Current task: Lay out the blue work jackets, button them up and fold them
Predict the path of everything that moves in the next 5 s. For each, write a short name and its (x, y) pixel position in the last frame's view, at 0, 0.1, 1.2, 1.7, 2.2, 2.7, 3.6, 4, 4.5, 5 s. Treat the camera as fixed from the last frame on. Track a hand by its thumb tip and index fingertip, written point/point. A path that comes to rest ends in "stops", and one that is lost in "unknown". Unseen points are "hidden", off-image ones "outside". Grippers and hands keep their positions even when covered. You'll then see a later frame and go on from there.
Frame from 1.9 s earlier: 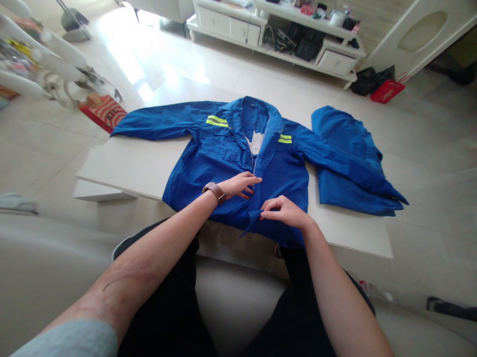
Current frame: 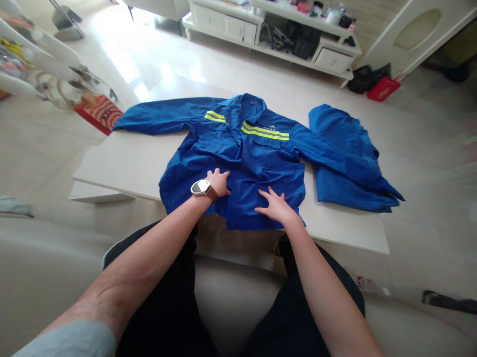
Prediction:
blue work jacket with yellow reflective stripes: (243, 159) (241, 160) (240, 160) (244, 150) (243, 156) (245, 151) (240, 147) stops
left hand: (230, 193)/(230, 173) (229, 197)/(226, 178) (228, 203)/(231, 173) unknown
right hand: (258, 209)/(259, 191) (260, 212)/(262, 198) (234, 188)/(242, 172) (238, 161)/(247, 150) (239, 181)/(247, 166) (233, 150)/(240, 141) (239, 214)/(241, 205) (250, 198)/(249, 201) (237, 208)/(238, 208) (234, 213)/(235, 204)

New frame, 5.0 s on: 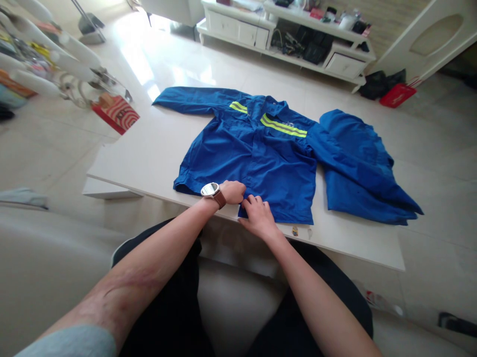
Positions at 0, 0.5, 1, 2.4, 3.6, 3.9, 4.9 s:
left hand: (240, 197)/(241, 199) (241, 192)/(243, 195) (243, 209)/(245, 201) (257, 206)/(257, 204) (259, 199)/(260, 199) (258, 198)/(259, 198) (253, 194)/(264, 192)
right hand: (242, 217)/(243, 207) (250, 206)/(246, 194) (309, 169)/(309, 179) (349, 171)/(345, 175) (267, 196)/(266, 197) (264, 200)/(261, 201) (262, 196)/(260, 199)

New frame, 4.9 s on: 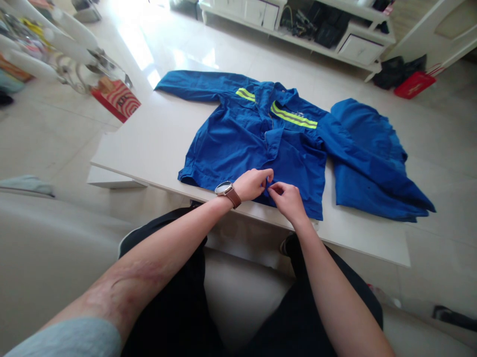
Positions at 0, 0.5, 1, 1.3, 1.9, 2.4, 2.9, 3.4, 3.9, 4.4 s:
left hand: (261, 187)/(272, 184) (261, 188)/(271, 185) (261, 186)/(272, 183) (261, 186)/(273, 184) (263, 185)/(271, 181) (266, 184)/(267, 177) (262, 186)/(265, 180) (260, 187)/(263, 181) (263, 185)/(268, 187) (263, 183)/(265, 186)

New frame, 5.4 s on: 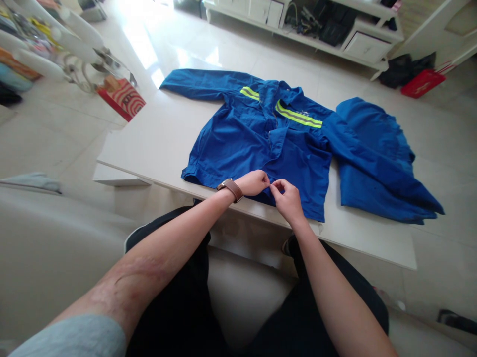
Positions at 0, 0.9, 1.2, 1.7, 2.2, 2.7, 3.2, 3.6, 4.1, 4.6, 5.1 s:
left hand: (268, 185)/(268, 189) (261, 193)/(269, 186) (250, 195)/(258, 187) (248, 196)/(252, 195) (250, 197)/(252, 195) (246, 198)/(248, 196) (256, 192)/(261, 193) (255, 192)/(262, 189) (258, 192)/(265, 192) (257, 192)/(270, 187) (265, 189)/(269, 190)
right hand: (271, 185)/(271, 190) (267, 188)/(269, 192) (267, 196)/(266, 195) (270, 197)/(268, 198) (269, 198)/(268, 198) (269, 199)/(268, 201) (270, 202)/(269, 208) (268, 202)/(268, 207) (260, 195)/(263, 190) (277, 195)/(270, 177) (277, 188)/(273, 188)

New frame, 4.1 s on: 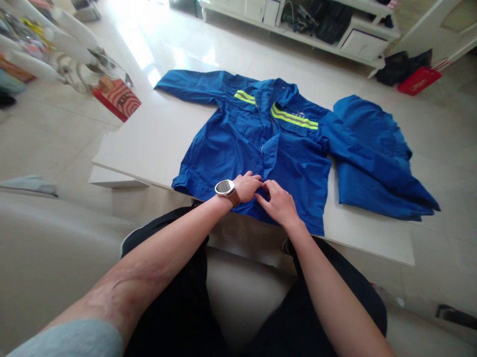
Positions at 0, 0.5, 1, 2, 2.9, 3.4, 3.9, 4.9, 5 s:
left hand: (255, 192)/(262, 191) (255, 192)/(268, 187) (262, 189)/(266, 189) (265, 182)/(274, 182) (266, 180)/(275, 178) (271, 188)/(281, 183) (271, 185)/(281, 179) stops
right hand: (257, 195)/(261, 190) (274, 194)/(267, 177) (275, 187)/(271, 187) (281, 187)/(276, 181) (287, 186)/(285, 183) (284, 183)/(284, 180) (277, 183)/(278, 179) (279, 181)/(279, 180) (281, 180)/(279, 179)

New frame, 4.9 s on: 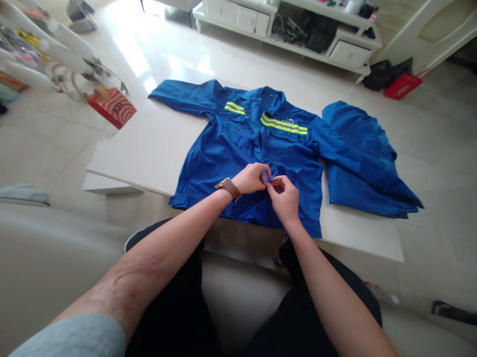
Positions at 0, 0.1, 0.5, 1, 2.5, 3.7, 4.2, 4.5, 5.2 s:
left hand: (262, 187)/(271, 182) (263, 186)/(270, 181) (265, 186)/(271, 179) (267, 186)/(272, 179) (265, 188)/(263, 192) (266, 188)/(264, 192) (263, 191)/(260, 194) (266, 190)/(261, 193) (266, 181)/(267, 179)

